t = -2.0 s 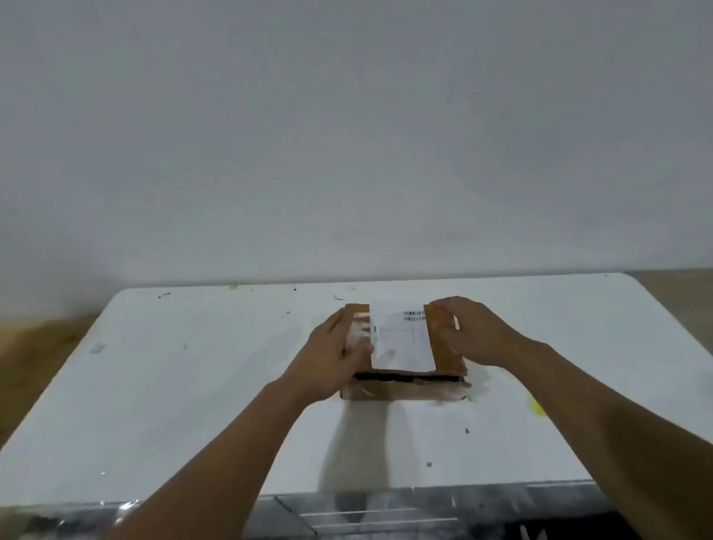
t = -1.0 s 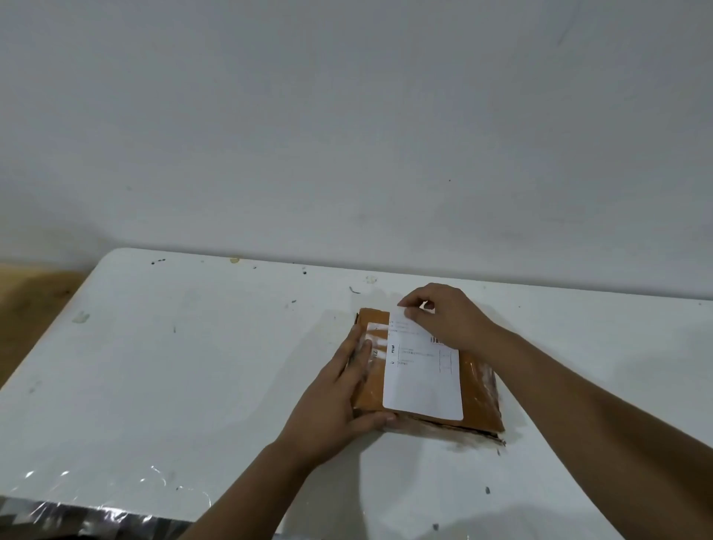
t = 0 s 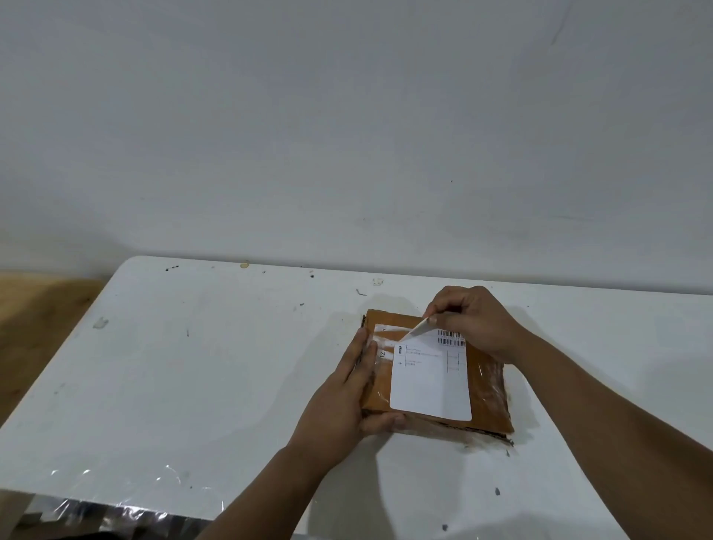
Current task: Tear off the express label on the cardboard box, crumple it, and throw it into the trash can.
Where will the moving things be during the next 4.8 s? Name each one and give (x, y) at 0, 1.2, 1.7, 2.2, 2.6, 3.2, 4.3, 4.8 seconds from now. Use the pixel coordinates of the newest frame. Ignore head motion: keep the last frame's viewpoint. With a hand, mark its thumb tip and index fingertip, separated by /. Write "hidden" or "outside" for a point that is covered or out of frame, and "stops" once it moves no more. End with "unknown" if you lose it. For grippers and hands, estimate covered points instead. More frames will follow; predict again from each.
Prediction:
white paper shipping label: (431, 371) (429, 370) (431, 370) (429, 370) (427, 372) (431, 374) (443, 381) (444, 381)
right hand: (433, 317)/(427, 323) (425, 321)/(436, 325) (446, 330)/(452, 333) (422, 316)/(442, 321) (428, 325)/(437, 316) (444, 330)/(439, 333) (471, 358)/(452, 327) (453, 350)/(457, 317)

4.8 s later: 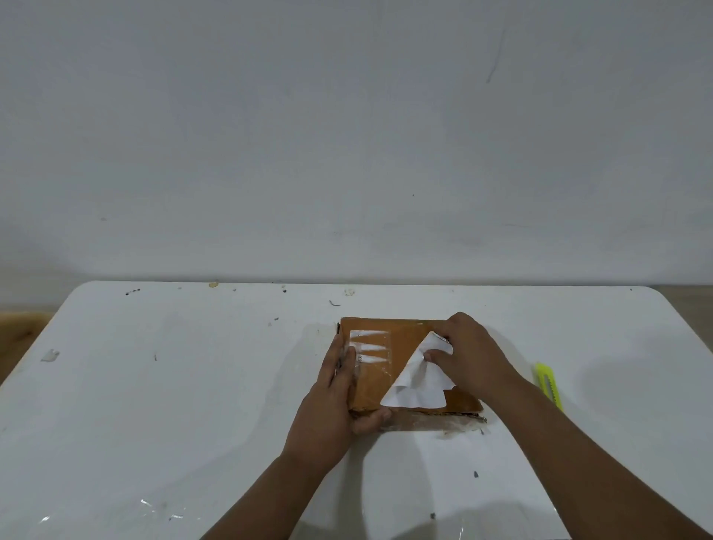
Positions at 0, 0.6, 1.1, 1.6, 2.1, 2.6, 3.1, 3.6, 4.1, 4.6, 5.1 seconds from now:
white paper shipping label: (421, 375) (432, 373) (463, 345) (546, 314) (510, 369) (592, 480) outside outside outside outside outside
left hand: (395, 408)/(353, 337) (392, 410)/(353, 339) (390, 409)/(355, 340) (394, 411)/(359, 340) (417, 365)/(408, 322) (608, 420)/(579, 441) outside outside outside outside outside
right hand: (426, 347)/(426, 317) (439, 343)/(441, 348) (479, 331)/(484, 341) (555, 328)/(551, 316) (541, 359)/(537, 357) (633, 478)/(639, 456) outside outside outside outside outside

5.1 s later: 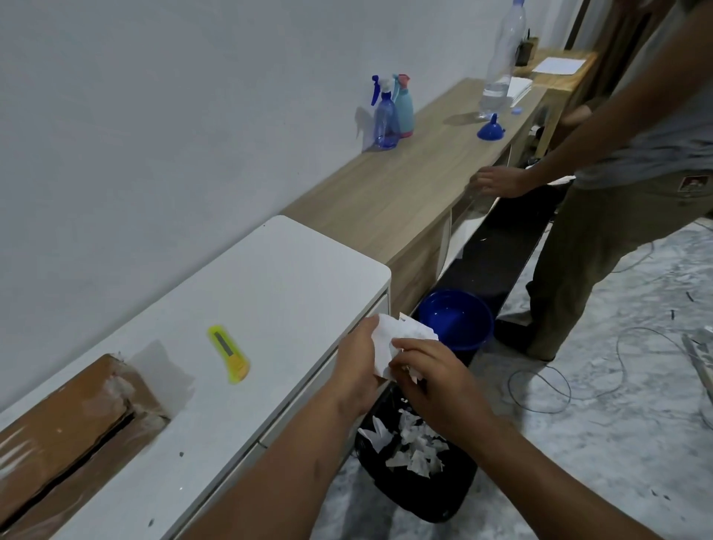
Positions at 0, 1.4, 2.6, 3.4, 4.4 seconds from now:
white paper shipping label: (400, 340) (411, 374) (395, 361) (396, 361) (413, 361)
left hand: (374, 316)/(397, 324) (415, 353)/(416, 344) (348, 331)/(352, 357) (385, 324)/(391, 333) (415, 356)/(413, 339)
right hand: (394, 374)/(392, 367) (415, 344)/(408, 341) (420, 345)/(416, 343) (397, 355)/(402, 332) (416, 353)/(408, 341)

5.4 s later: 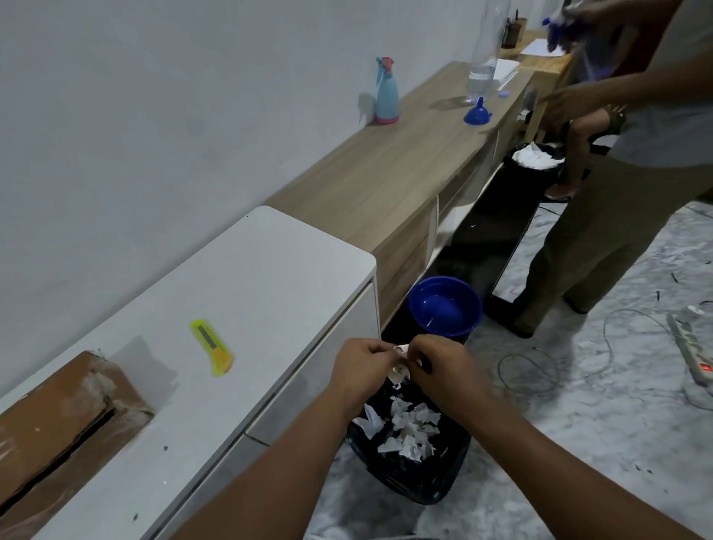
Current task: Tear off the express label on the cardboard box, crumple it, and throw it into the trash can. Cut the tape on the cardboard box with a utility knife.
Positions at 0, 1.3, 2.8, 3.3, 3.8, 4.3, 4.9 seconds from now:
brown cardboard box: (60, 441) (60, 441) (60, 441) (60, 441) (47, 438) (55, 431) (19, 441)
yellow utility knife: (212, 346) (212, 346) (212, 346) (212, 346) (201, 340) (194, 349) (89, 373)
left hand: (402, 351)/(408, 353) (415, 356)/(414, 355) (396, 355)/(399, 348) (259, 348)/(266, 338) (32, 472)/outside (26, 475)/outside outside
right hand: (405, 363)/(411, 363) (412, 364)/(413, 359) (425, 363)/(417, 354) (302, 350)/(293, 346) (198, 363)/(207, 339) (191, 372)/(201, 353) (68, 403)/(80, 378)

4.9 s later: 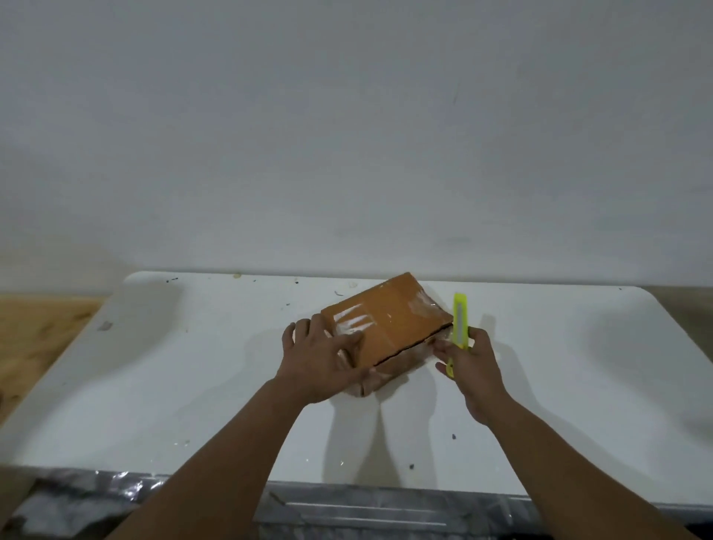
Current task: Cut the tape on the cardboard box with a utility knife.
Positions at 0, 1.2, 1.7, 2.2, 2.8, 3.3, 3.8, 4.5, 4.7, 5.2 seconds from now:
brown cardboard box: (384, 331) (377, 327) (375, 329) (375, 329) (364, 323) (343, 326) (296, 348) (302, 341) stops
yellow utility knife: (459, 333) (429, 400) (416, 423) (408, 420) (423, 417) (393, 367) (371, 340) (385, 417) (382, 409) (373, 404)
left hand: (374, 367)/(361, 336) (364, 366)/(398, 342) (368, 371)/(404, 343) (374, 380)/(407, 345) (383, 376)/(392, 329) (326, 357)/(357, 339) (314, 392)/(343, 356) (342, 376)/(359, 335) stops
right hand: (436, 342)/(450, 330) (438, 433)/(424, 411) (415, 440)/(415, 437) (406, 424)/(410, 413) (423, 430)/(427, 423) (385, 365)/(377, 367) (366, 337)/(359, 340) (386, 434)/(385, 433) (385, 424)/(384, 416) (376, 414)/(379, 409)

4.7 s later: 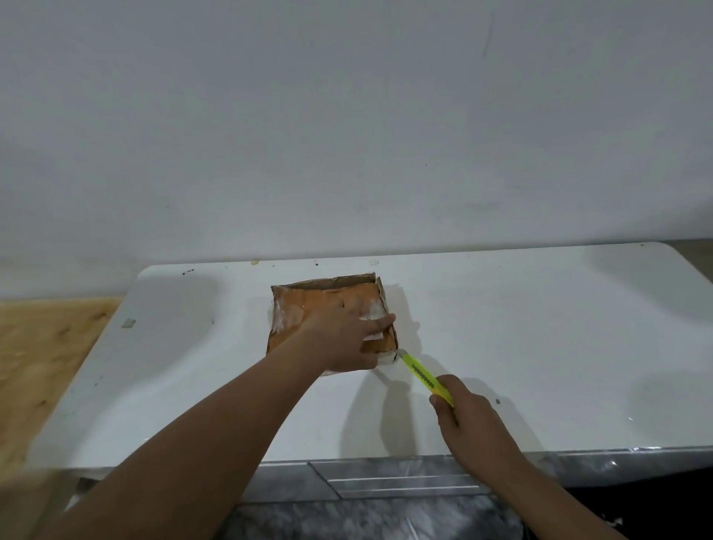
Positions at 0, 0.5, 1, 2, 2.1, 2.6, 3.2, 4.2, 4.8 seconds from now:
yellow utility knife: (429, 381) (418, 377) (423, 358) (423, 375) (412, 386) (412, 395) (410, 394) (422, 348) (424, 368)
left hand: (381, 351)/(390, 311) (382, 352)/(390, 311) (340, 361)/(350, 326) (360, 336)/(349, 306) (364, 339)/(352, 306) (377, 332)/(353, 310) (371, 325)/(356, 305) (331, 360)/(335, 352) (337, 355)/(320, 362)
right hand: (434, 394)/(431, 388) (423, 386)/(423, 381) (432, 366)/(434, 364) (432, 387)/(431, 383) (419, 400)/(417, 394) (417, 410)/(416, 397) (420, 408)/(420, 397) (432, 360)/(438, 364) (437, 380)/(420, 355)

